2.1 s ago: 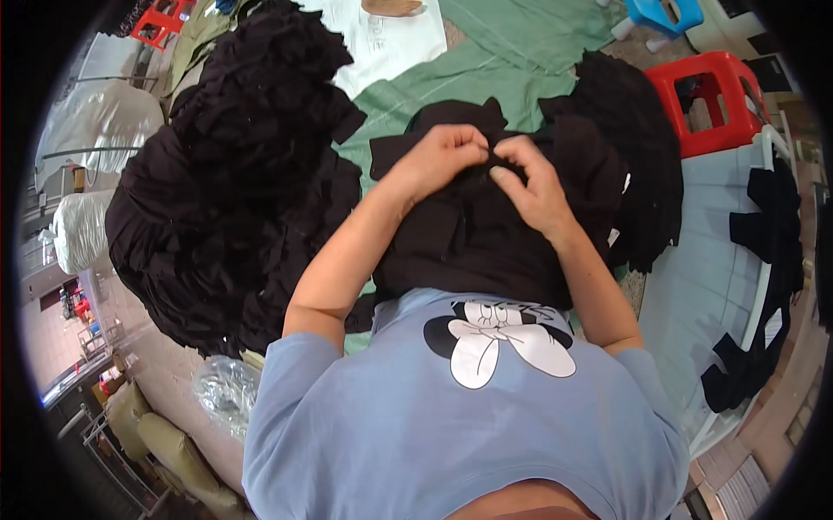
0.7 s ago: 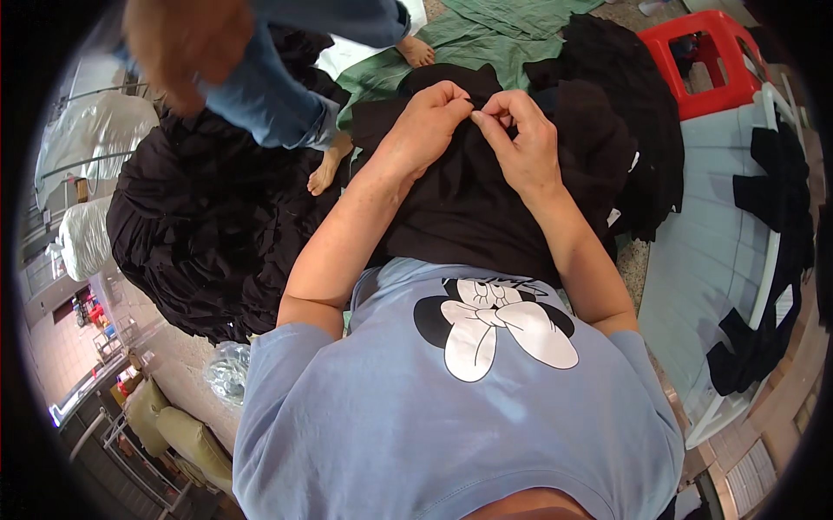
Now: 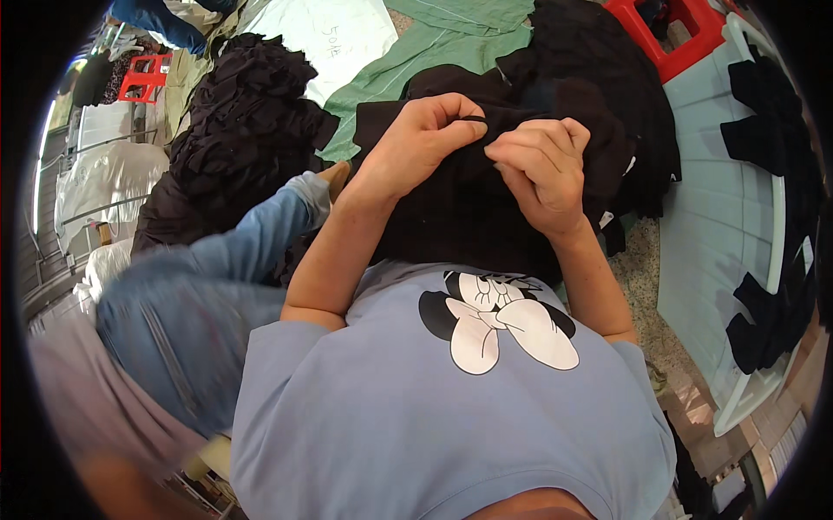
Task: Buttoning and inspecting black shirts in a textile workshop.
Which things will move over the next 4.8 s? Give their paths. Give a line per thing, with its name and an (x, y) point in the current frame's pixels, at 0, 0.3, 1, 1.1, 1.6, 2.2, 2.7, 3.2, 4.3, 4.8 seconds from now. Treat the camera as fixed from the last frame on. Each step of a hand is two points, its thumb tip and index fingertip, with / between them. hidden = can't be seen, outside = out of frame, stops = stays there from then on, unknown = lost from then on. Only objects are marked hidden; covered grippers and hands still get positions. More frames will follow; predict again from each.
black button-up shirt: (462, 188) (451, 175) (430, 172) (435, 180) (431, 173) (436, 167) (446, 175) (425, 177) (439, 182) (435, 178)
left hand: (478, 127)/(482, 128) (470, 124)/(472, 127) (444, 114)/(450, 112) (451, 120)/(453, 111) (447, 120)/(455, 119) (447, 118)/(454, 117) (435, 142)/(434, 126) (432, 132)/(438, 130) (455, 124)/(456, 118) (446, 128)/(451, 122)
right hand: (497, 159)/(497, 155) (489, 139)/(491, 130) (465, 126)/(456, 114) (472, 124)/(463, 113) (468, 131)/(455, 116) (467, 134)/(461, 122) (453, 144)/(450, 128) (451, 149)/(444, 140) (480, 133)/(469, 123) (464, 134)/(458, 131)

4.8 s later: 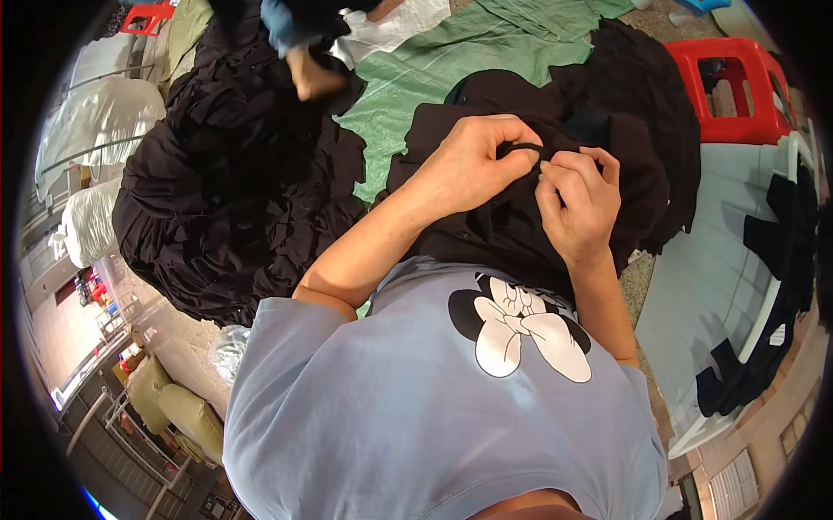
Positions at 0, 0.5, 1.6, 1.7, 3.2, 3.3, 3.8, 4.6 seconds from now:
black button-up shirt: (505, 208) (509, 219) (503, 206) (503, 206) (509, 210) (508, 198) (480, 194) (484, 193)
left hand: (530, 160)/(533, 152) (530, 176)/(539, 156) (525, 152)/(530, 151) (525, 152)/(530, 150) (537, 147)/(538, 139) (519, 133)/(515, 121) (465, 129)/(458, 123) (485, 117)/(484, 115)
right hand: (545, 171)/(546, 171) (543, 178)/(548, 165) (539, 173)/(543, 162) (540, 173)/(543, 163) (557, 161)/(562, 158) (567, 156)/(571, 143) (499, 170)/(496, 166) (525, 161)/(517, 155)

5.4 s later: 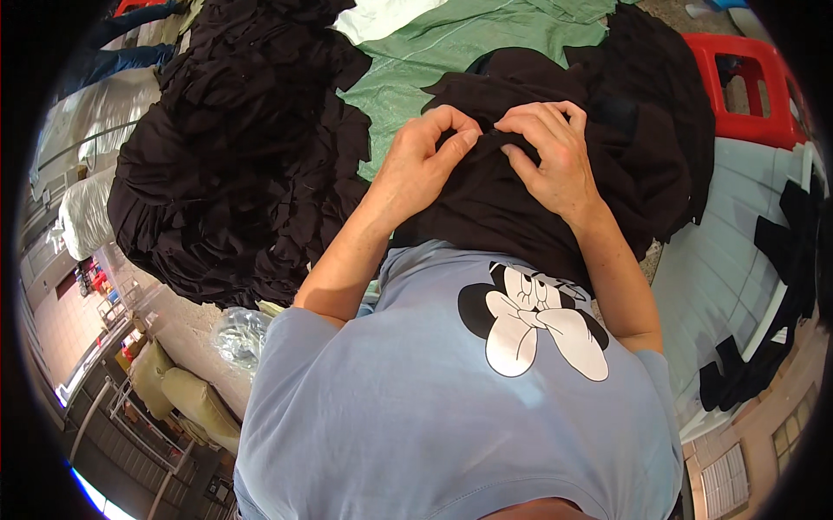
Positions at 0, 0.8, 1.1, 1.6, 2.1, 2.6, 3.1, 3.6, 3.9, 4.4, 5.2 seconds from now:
black button-up shirt: (492, 182) (485, 170) (485, 175) (488, 181) (495, 187) (513, 191) (497, 169) (496, 166) (491, 171) (485, 172) (482, 177)
left hand: (477, 138)/(471, 140) (488, 107)/(489, 93) (498, 115)/(498, 114) (516, 141)/(513, 119) (511, 147)/(507, 128) (517, 141)/(518, 127) (489, 113)/(492, 106) (486, 74)/(487, 73) (490, 78)/(488, 77) (482, 76)/(478, 74) (491, 126)/(498, 123)
right hand: (514, 148)/(507, 130) (517, 134)/(520, 128) (516, 132)/(514, 123) (528, 138)/(530, 132) (522, 143)/(528, 132) (532, 144)/(544, 137) (546, 117)/(550, 109) (532, 138)/(536, 111) (501, 150)/(501, 133) (498, 137)/(495, 129) (515, 149)/(514, 137)

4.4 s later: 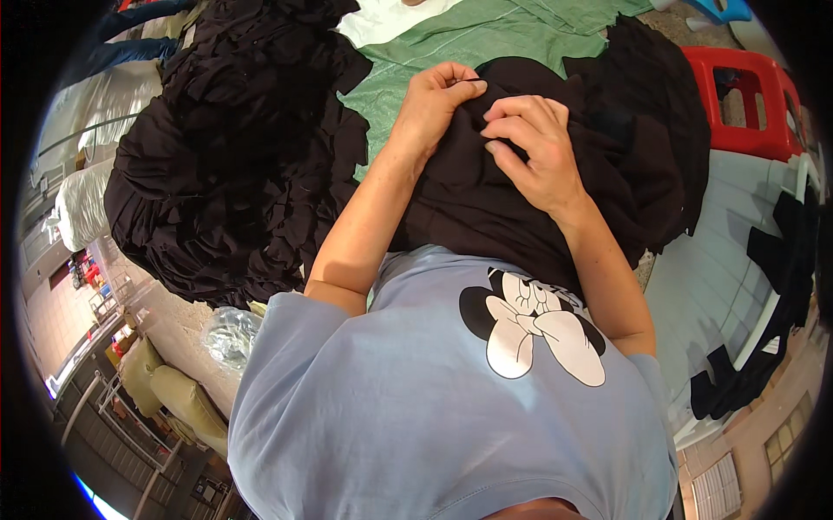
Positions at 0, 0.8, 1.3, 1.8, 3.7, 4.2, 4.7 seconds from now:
black button-up shirt: (482, 179) (478, 183) (481, 198) (490, 199) hidden hidden hidden
black button-up shirt: hidden hidden hidden hidden (473, 165) (490, 171) (487, 197)
left hand: (482, 84)/(478, 82) (489, 134)/(496, 131) (497, 164)/(505, 140) (493, 157)/(499, 137) unknown
right hand: (495, 145)/(492, 137) (512, 157)/(511, 145) (516, 162)/(511, 155) (517, 156)/(520, 141) (499, 196)/(502, 150) (545, 130)/(546, 116) (481, 215)/(486, 205)

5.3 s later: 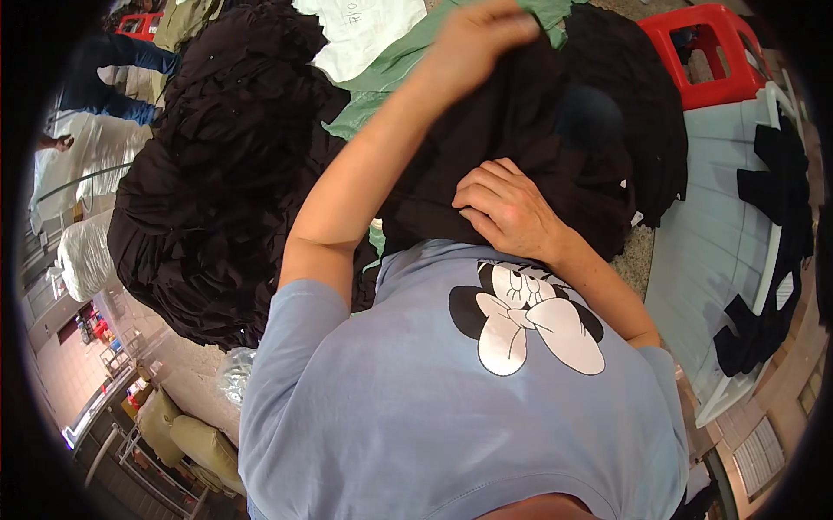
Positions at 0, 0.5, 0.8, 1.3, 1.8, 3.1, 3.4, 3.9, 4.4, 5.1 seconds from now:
black button-up shirt: (488, 149) (453, 164) (453, 172) (452, 178) (459, 183) (465, 192) (470, 192) (472, 195) (478, 195) (451, 185)
left hand: (531, 25)/(531, 30) (334, 118)/(323, 113) (444, 124)/(430, 102) (437, 126)/(439, 115) (477, 124)/(475, 120) (489, 142)/(488, 127) (483, 145)/(482, 130) (481, 134)/(486, 122) (483, 130)/(489, 120) (442, 113)/(446, 117)
right hand: (470, 213)/(467, 206) (505, 153)/(503, 142) (492, 130)/(489, 121) (476, 148)/(472, 141) (500, 140)/(497, 132) (500, 143)/(502, 141) (494, 145)/(495, 129) (502, 140)/(509, 134) (504, 141)/(510, 133) (470, 141)/(456, 133)

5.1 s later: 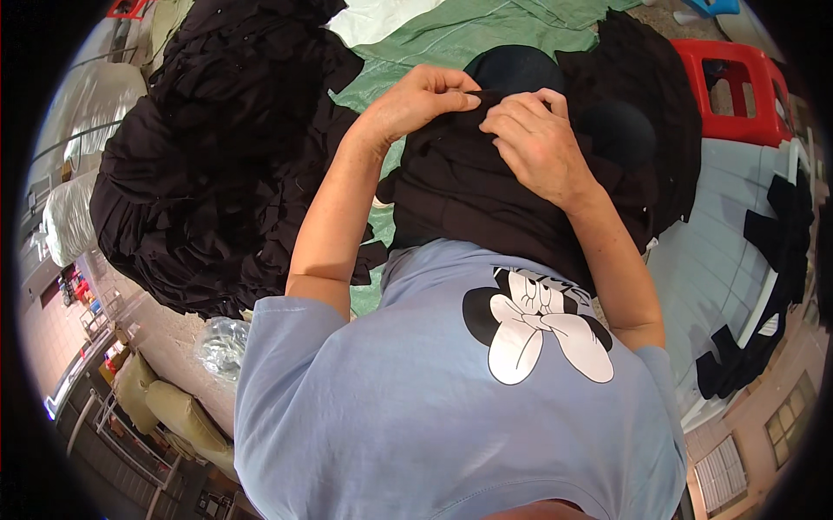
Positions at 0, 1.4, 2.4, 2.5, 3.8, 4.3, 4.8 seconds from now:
black button-up shirt: (475, 179) (485, 181) (489, 192) (488, 193) (502, 203) (477, 181) (490, 176)
left hand: (476, 102)/(478, 106) (469, 114)/(462, 110) (515, 121)/(515, 120) (516, 123)/(516, 121) (517, 128)/(521, 120) (495, 105)/(498, 101) (492, 111)/(486, 79)
right hand: (503, 137)/(491, 127) (531, 138)/(528, 119) (531, 138)/(532, 134) (532, 138)/(532, 134) (532, 141)/(539, 132) (525, 135)/(519, 124) (524, 127)/(525, 122)

